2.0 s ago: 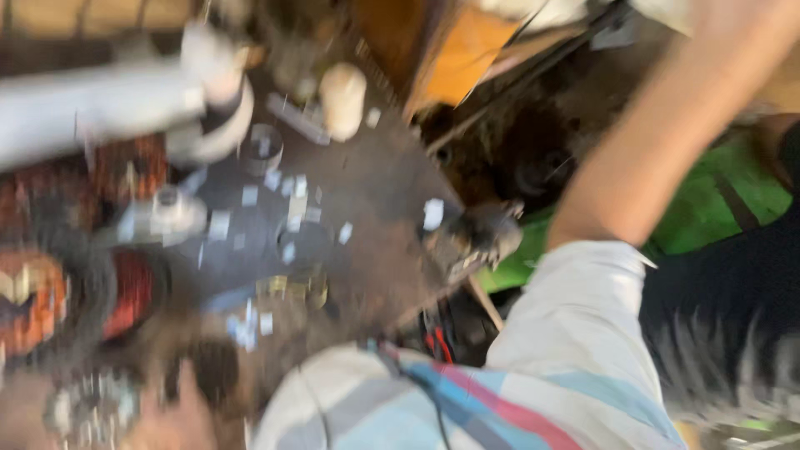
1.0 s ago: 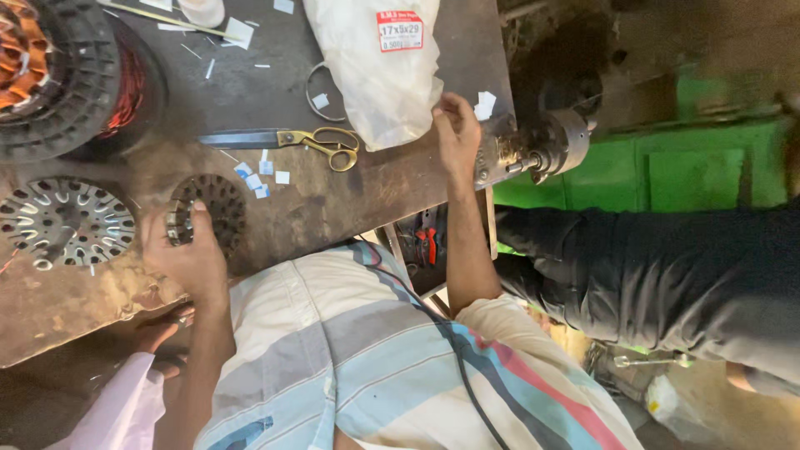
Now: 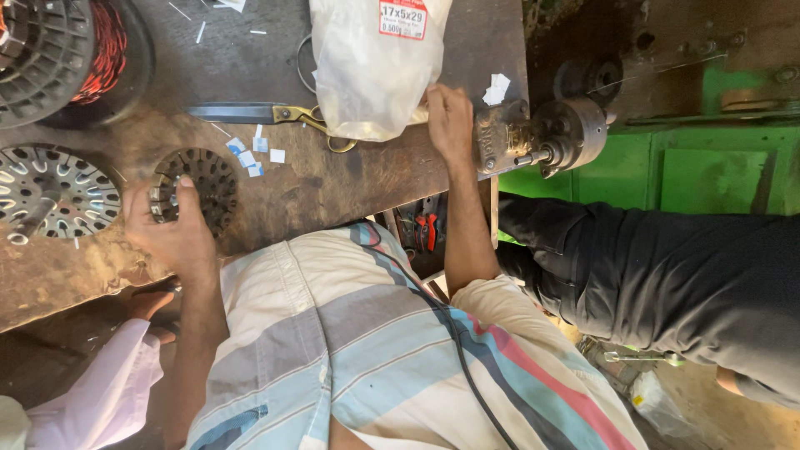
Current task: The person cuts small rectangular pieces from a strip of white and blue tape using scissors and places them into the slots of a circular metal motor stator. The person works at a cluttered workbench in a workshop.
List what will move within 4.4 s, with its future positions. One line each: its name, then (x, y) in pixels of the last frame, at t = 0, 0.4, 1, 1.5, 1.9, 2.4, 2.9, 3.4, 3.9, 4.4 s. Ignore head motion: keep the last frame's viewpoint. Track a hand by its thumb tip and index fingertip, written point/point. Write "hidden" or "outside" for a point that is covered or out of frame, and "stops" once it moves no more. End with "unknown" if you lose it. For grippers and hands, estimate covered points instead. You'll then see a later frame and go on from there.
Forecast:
white plastic bag with red label: (378, 56) (384, 58) (339, 22) (332, 65) stops
bunch of white paper pieces: hidden hidden hidden (409, 96) (389, 114) stops
left hand: (185, 187)/(173, 183) (186, 182)/(176, 185) (187, 178)/(175, 178) (188, 185)/(176, 185) (186, 192)/(166, 174) (179, 189)/(176, 181) (178, 194)/(154, 148) (182, 188)/(145, 153) (186, 188)/(187, 179) (196, 195)/(175, 188)
right hand: (430, 88)/(421, 97) (396, 86)/(416, 72) (351, 16)/(364, 2) (398, 88)/(398, 78) (423, 122)/(427, 93) (439, 132)/(435, 119) (224, 182)/(217, 170) (219, 172)/(222, 173) (215, 178)/(208, 171) (359, 142)/(357, 131)

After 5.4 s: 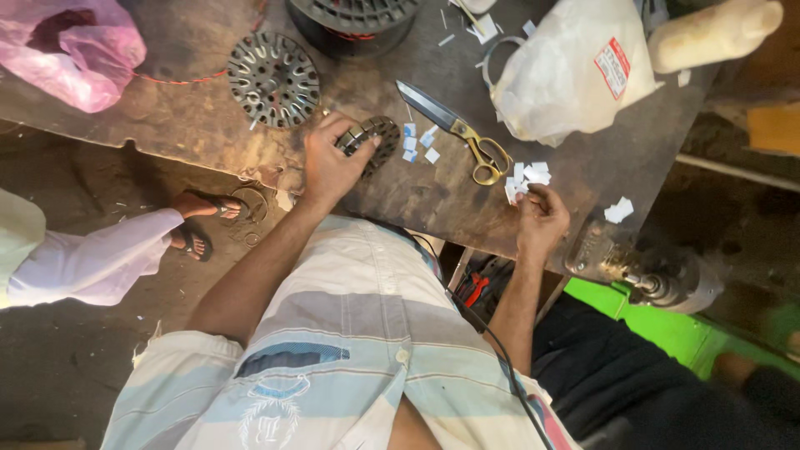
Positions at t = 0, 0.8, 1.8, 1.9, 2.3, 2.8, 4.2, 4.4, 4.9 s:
small round slotted metal stator: (369, 141) (370, 142) (375, 147) (374, 148) (366, 147) (365, 140) (347, 153) (351, 153) (361, 150)
small white paper piece: hidden (410, 150) (387, 131) (384, 135) (369, 145) hidden hidden hidden hidden
small white paper piece: hidden hidden hidden hidden hidden hidden hidden (506, 200) (418, 162)
left hand: (373, 141)/(362, 135) (371, 139)/(360, 133) (356, 138)/(386, 112) (357, 136)/(384, 110) (356, 141)/(359, 123) (362, 136)/(364, 132) (334, 161)/(334, 147) (342, 156)/(339, 148) (358, 137)/(353, 126)
right hand: (520, 197)/(529, 188) (412, 163)/(419, 151) (388, 141)/(390, 141) (387, 142)/(388, 145) (375, 146)/(378, 151) (375, 139)/(381, 144) (499, 203)/(508, 193) (510, 202)/(513, 193) (417, 174)/(422, 165)

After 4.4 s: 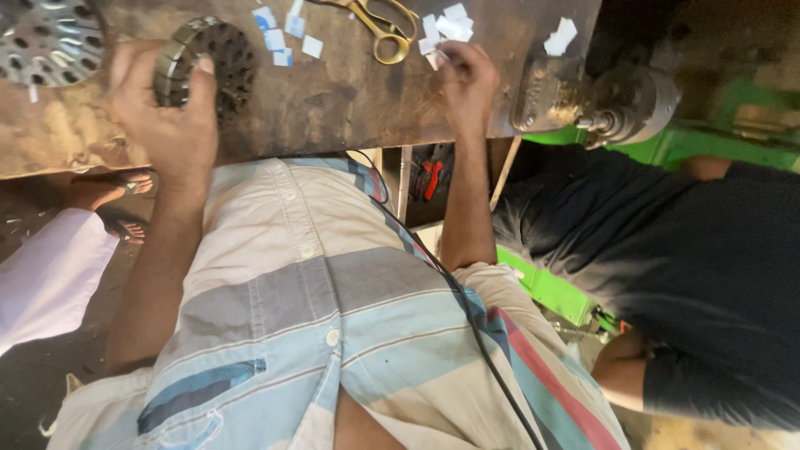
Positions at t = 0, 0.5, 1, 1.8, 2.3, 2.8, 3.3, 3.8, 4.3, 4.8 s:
small round slotted metal stator: (208, 67) (219, 58) (228, 37) (216, 34) (218, 59) (211, 63) (218, 54) (221, 50) (232, 47) (246, 52)
small white paper piece: (435, 59) (305, 48) (244, 15) hidden hidden hidden hidden hidden hidden hidden
small white paper piece: hidden hidden hidden hidden hidden hidden (439, 45) (300, 50) (263, 35) (255, 16)
left hand: (197, 75)/(187, 66) (203, 40)/(188, 23) (204, 43)/outside (207, 48)/(200, 36) (229, 74)/(192, 49) (204, 75)/(185, 52) (216, 54)/(195, 43) (220, 43)/(200, 38) (211, 16)/outside (217, 37)/outside
right hand: (440, 60)/(440, 47) (311, 65)/(311, 50) (253, 29)/(256, 30) (244, 50)/(243, 40) (309, 59)/(317, 37) (446, 63)/(450, 45) (440, 46)/(450, 27) (308, 73)/(310, 49) (272, 57)/(269, 35) (263, 25)/(267, 22)

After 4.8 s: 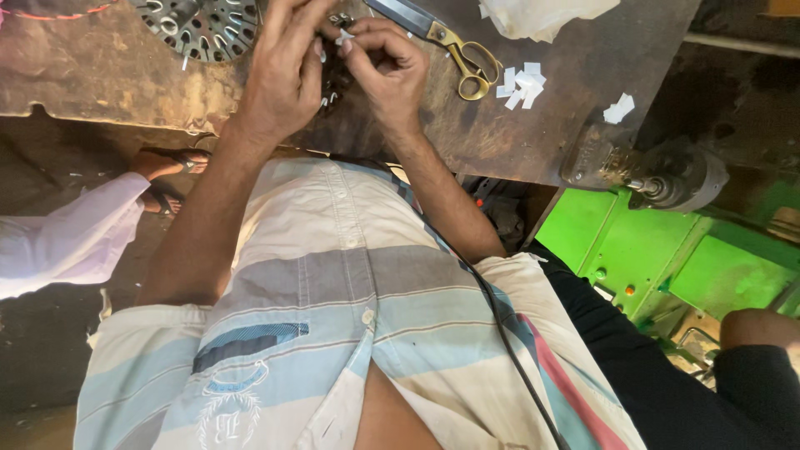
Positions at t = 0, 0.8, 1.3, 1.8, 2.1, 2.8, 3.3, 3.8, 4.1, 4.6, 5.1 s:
small round slotted metal stator: (330, 63) (322, 64) (329, 71) (323, 73) (332, 67) (338, 64) (350, 68) (344, 68) (341, 68) (343, 70) (339, 75)
small white paper piece: hidden hidden hidden hidden (542, 85) (361, 61) (357, 48) (353, 52) (348, 53) hidden hidden
left hand: (310, 47)/outside (311, 48)/(317, 38) (320, 81)/(310, 57) (312, 80)/(306, 59) (323, 71)/(313, 51) (334, 43)/(321, 19) (332, 60)/(354, 7) (338, 57)/(338, 43) (333, 59)/(335, 50) (346, 73)/(329, 53) (330, 79)/(324, 60)
right hand: (347, 46)/(350, 44) (334, 60)/(337, 52) (443, 81)/(452, 67) (524, 108)/(540, 97) (542, 91)/(551, 81) (362, 79)/(364, 62) (362, 58)/(364, 57) (354, 67)/(358, 58) (349, 64)/(354, 51) (441, 74)/(451, 63) (534, 112)/(544, 104)

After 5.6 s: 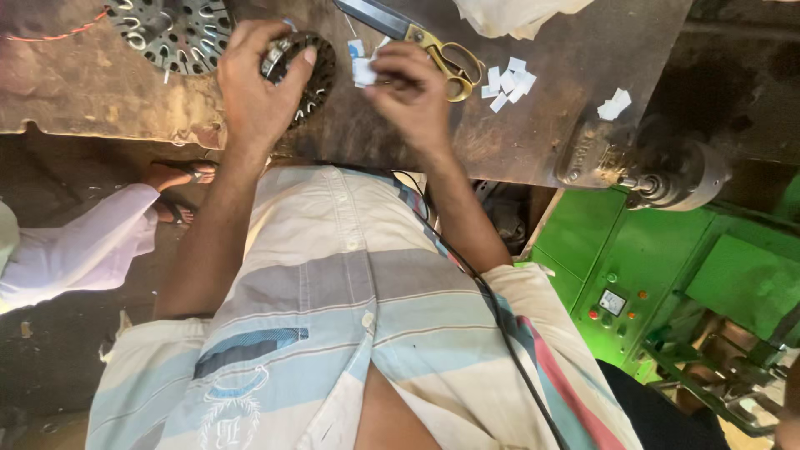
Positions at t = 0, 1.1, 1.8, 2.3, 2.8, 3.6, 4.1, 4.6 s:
small round slotted metal stator: (299, 77) (308, 64) (300, 71) (296, 84) (303, 83) (325, 84) (335, 91) (338, 90)
small white paper piece: hidden hidden hidden hidden (526, 103) (344, 72) stops
left hand: (298, 52)/(286, 34) (302, 59)/(299, 38) (301, 71)/(289, 51) (288, 92)/(280, 79) (292, 85)/(284, 71) (318, 54)/(302, 26) (320, 76)/(327, 30) (333, 75)/(333, 76)
right hand: (371, 92)/(376, 71) (320, 59)/(324, 54) (321, 63)/(331, 35) (534, 106)/(538, 93) (523, 108)/(533, 98) (348, 87)/(350, 73) (353, 82)/(355, 85) (347, 91)/(355, 87)

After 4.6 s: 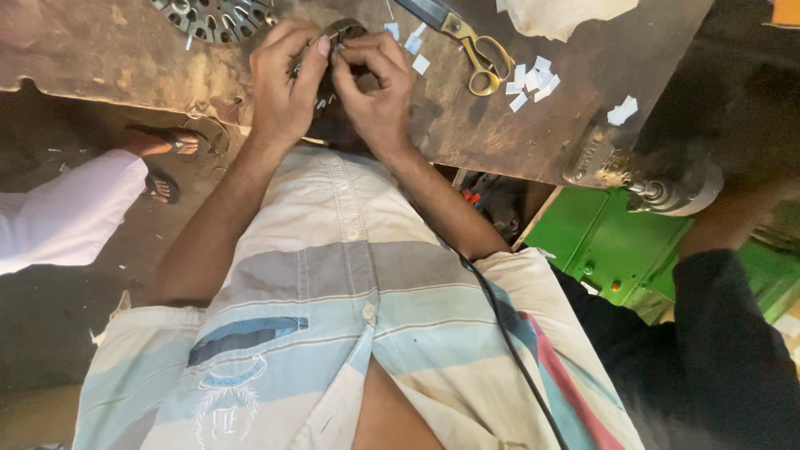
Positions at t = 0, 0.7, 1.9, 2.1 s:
small round slotted metal stator: (328, 60) (323, 70) (339, 60) (348, 54)
small white paper piece: hidden hidden (349, 46) (358, 31)
left hand: (324, 43)/(323, 43) (323, 80)/(311, 59) (322, 42)/outside (328, 43)/outside
right hand: (337, 62)/(346, 58) (407, 71)/(421, 53) (354, 65)/(358, 50) (360, 46)/(364, 45)

